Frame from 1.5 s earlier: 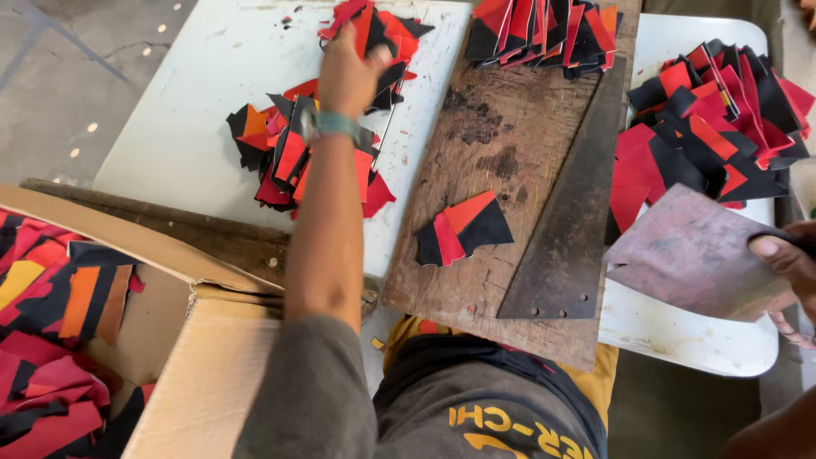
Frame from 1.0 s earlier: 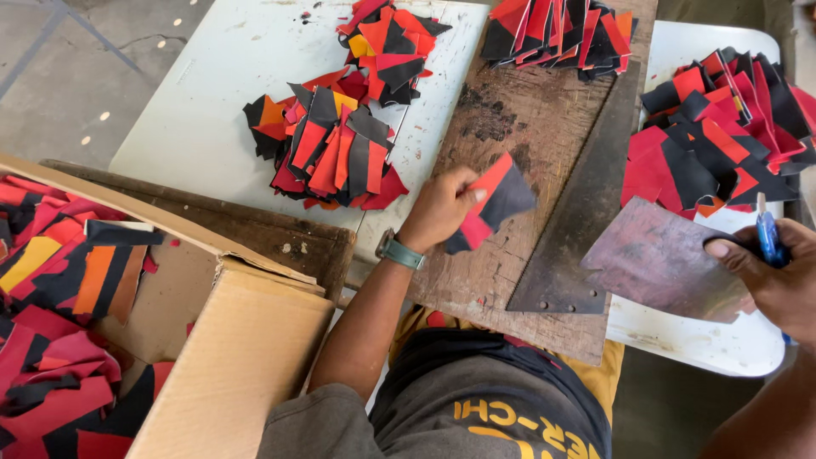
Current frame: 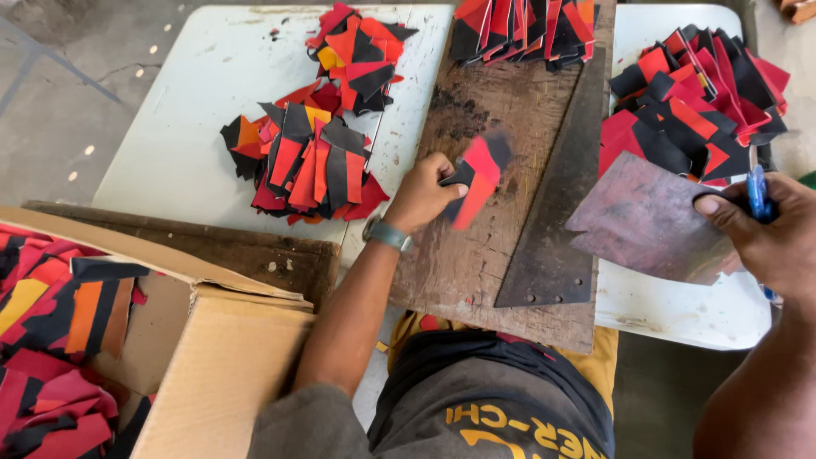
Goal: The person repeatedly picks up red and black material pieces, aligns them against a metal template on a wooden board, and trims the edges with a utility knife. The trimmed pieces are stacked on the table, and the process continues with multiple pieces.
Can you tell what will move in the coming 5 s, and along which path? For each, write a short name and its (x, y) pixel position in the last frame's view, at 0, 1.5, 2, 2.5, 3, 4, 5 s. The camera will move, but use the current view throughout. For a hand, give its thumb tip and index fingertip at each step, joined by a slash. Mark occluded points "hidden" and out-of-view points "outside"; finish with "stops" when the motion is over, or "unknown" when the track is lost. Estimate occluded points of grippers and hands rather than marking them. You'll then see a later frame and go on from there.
black, red and orange patchwork piece: (477, 179) (504, 173) (502, 227) (491, 204) (519, 175) stops
rectangular metal template: (650, 222) (560, 204) (538, 198) (639, 213) (653, 226) stops
blue utility knife: (757, 194) (622, 158) (548, 205) (647, 227) (621, 298) (586, 353) (588, 356)
dark tapered saw blade: (561, 204) (561, 204) (561, 204) (561, 204) (561, 204) (499, 253) (505, 259)
left hand: (464, 195)/(455, 176) (499, 196)/(509, 194) (481, 196)/(491, 196) (478, 201)/(480, 201) (531, 315)/(520, 281) (483, 178)/(471, 145) (475, 197)/(471, 168)
right hand: (698, 198)/(717, 208) (579, 208)/(625, 162) (570, 220)/(567, 206) (652, 244)/(653, 218) (598, 311)/(618, 308) (561, 353)/(558, 308) (557, 352)/(560, 306)

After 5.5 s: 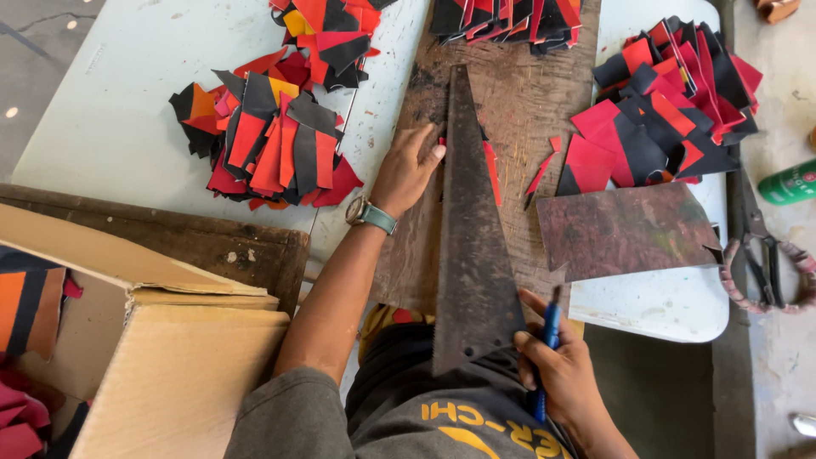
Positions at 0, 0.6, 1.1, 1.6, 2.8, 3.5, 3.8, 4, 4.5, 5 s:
blue utility knife: (548, 347) (528, 345) (605, 318) (616, 304) (791, 395) (731, 319) (717, 316) (650, 265) (679, 273) (707, 280)
dark tapered saw blade: (472, 240) (464, 232) (475, 233) (473, 239) (474, 215) stops
small box with sharpening stone: hidden hidden hidden hidden (668, 248) (654, 245) (653, 249) (651, 244) stops
left hand: (450, 154)/(438, 125) (477, 175)/(477, 141) (482, 180)/(479, 142) (480, 181)/(474, 141) (584, 269)/(604, 217) (588, 277)/(598, 226) stops
right hand: (517, 339)/(521, 296) (502, 340)/(507, 297) (593, 280)/(586, 282) (613, 264)/(606, 269) (777, 375)/outside (650, 282)/(615, 251) (643, 280)/(611, 248) (643, 283)/(632, 240) (642, 269)/(622, 241) (636, 267)/(624, 242)

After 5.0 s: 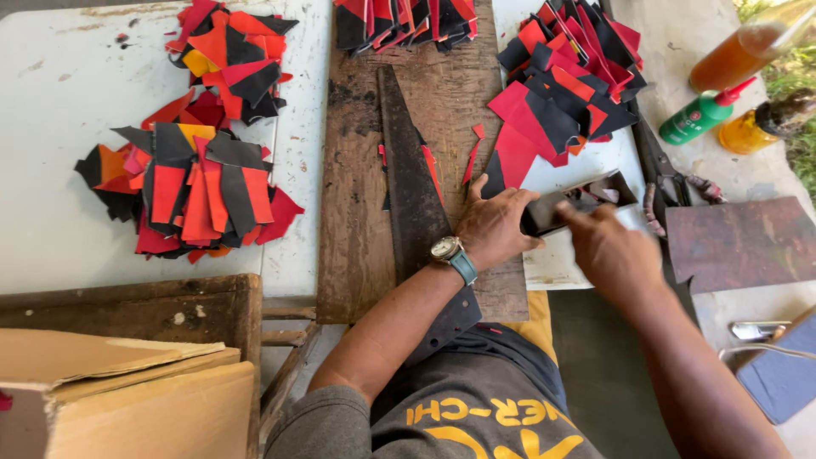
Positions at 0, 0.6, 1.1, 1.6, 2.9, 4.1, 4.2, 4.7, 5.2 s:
blue utility knife: (644, 223) (657, 236) (669, 247) (663, 238) hidden (532, 314) (533, 314) (538, 309) (493, 196)
dark tapered saw blade: (418, 210) (418, 210) (418, 210) (418, 210) (418, 210) (421, 228) stops
left hand: (541, 246)/(536, 194) (542, 246)/(535, 194) (544, 246)/(536, 194) (541, 248)/(535, 197) (545, 244)/(537, 193) (419, 195)/(406, 149) (418, 193)/(407, 147) (420, 201)/(407, 152) (423, 193)/(410, 138)
right hand: (581, 227)/(565, 206) (581, 225)/(563, 202) (582, 222)/(555, 213) (578, 230)/(551, 219) (573, 226)/(561, 204) (522, 284)/(511, 267) (522, 282)/(511, 266) (529, 274)/(521, 267) (465, 158)/(477, 159)

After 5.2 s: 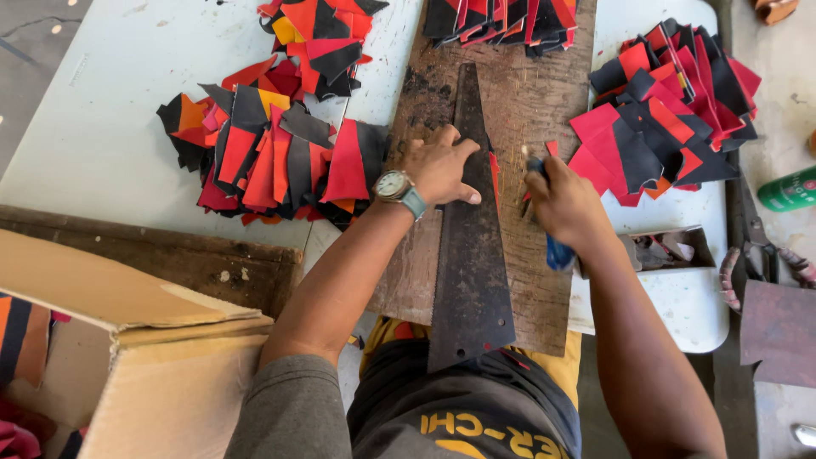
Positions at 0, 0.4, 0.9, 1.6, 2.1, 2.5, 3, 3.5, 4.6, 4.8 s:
blue utility knife: (551, 223) (536, 183) (538, 197) (560, 250) (539, 191) (548, 274) (540, 191) (532, 202) (525, 371) (523, 376)
left hand: (476, 203)/(475, 144) (480, 213)/(479, 134) (484, 213)/(483, 136) (486, 210)/(481, 131) (485, 215)/(482, 135) (486, 212)/(483, 135) (483, 211)/(480, 134) (482, 215)/(480, 136) (470, 199)/(442, 158) (465, 197)/(440, 161)
right hand: (530, 177)/(542, 181) (505, 141)/(521, 146) (506, 165)/(523, 168) (525, 197)/(542, 207) (502, 154)/(522, 157) (511, 223)/(529, 229) (507, 145)/(523, 151) (499, 171)/(507, 174) (500, 347)/(514, 337) (495, 336)/(503, 329)

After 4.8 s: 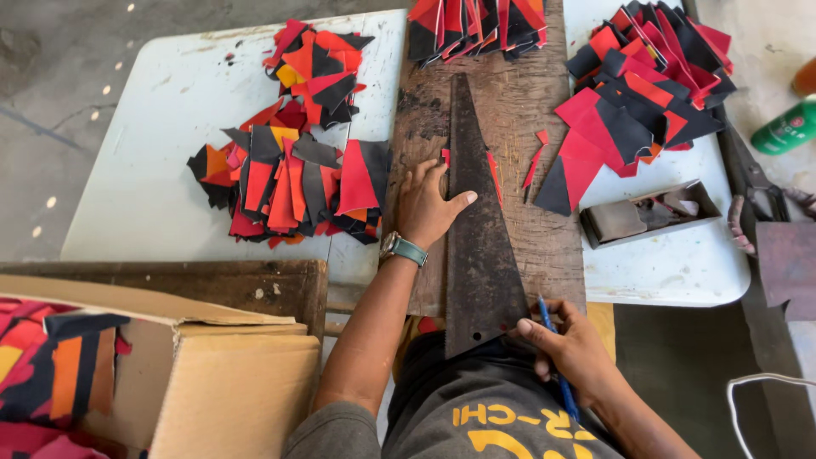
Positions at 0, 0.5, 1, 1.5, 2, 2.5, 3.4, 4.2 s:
black, red and orange patchwork piece: (446, 158) (482, 167) (441, 154) (441, 149) (479, 141) (532, 133) (557, 117) (548, 147)
blue utility knife: (556, 357) (671, 340) (638, 329) (535, 258) stops
dark tapered saw blade: (481, 237) (573, 244) (543, 222) (465, 258) (476, 240) stops
red piece with black corner: (570, 173) (570, 173) (570, 173) (570, 173) (579, 160) (608, 125) (610, 120) (578, 120)
left hand: (471, 196)/(443, 167) (482, 181)/(449, 165) (420, 169)/(407, 152) (407, 157)/(403, 147) (450, 146)/(451, 148) (502, 138)/(503, 137) (521, 115)/(528, 112) (544, 148)/(534, 131)
right hand: (521, 321)/(529, 315) (649, 314)/(643, 288) (605, 308)/(599, 281) (515, 283)/(523, 246) (573, 182)/(617, 137) (622, 127)/(614, 116) (627, 124)/(618, 107) (568, 142)/(550, 141)

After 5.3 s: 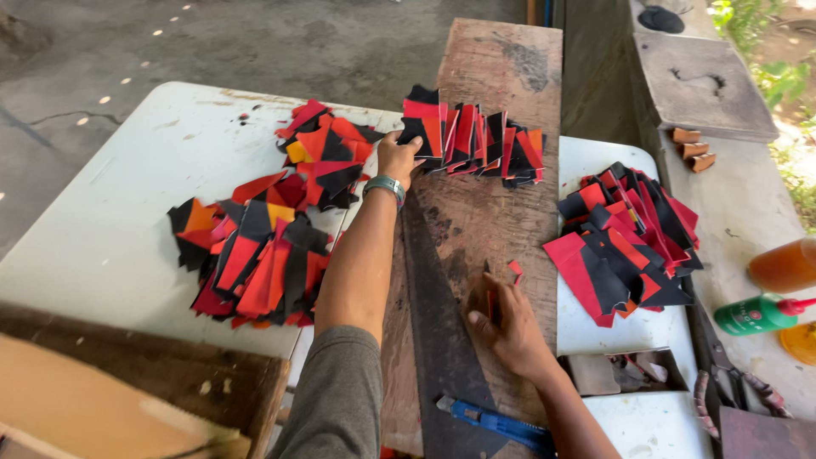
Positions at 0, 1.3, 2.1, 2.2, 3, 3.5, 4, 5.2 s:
black, red and orange patchwork piece: (425, 125) (422, 148) stops
stack of red, black and orange pieces: hidden (347, 290) (344, 279) (350, 267) (460, 312) (476, 310) (490, 307) (468, 294)
red and black two-panel piece: hidden (350, 276) (350, 266) (354, 249) (468, 296) (606, 294) (544, 327) (619, 356)
left hand: (429, 124)/(418, 116) (354, 262)/(323, 231) (375, 249)/(354, 215) (378, 231)/(361, 199) (435, 285)/(460, 281) (459, 300)/(471, 285) (483, 293)/(492, 287) (457, 276)/(467, 265)
right hand: (472, 314)/(487, 276) (397, 354)/(390, 315) (397, 347)/(394, 312) (404, 319)/(405, 292) (469, 285)/(504, 245) (619, 257)/(635, 249) (553, 286)/(566, 282) (643, 336)/(646, 306)

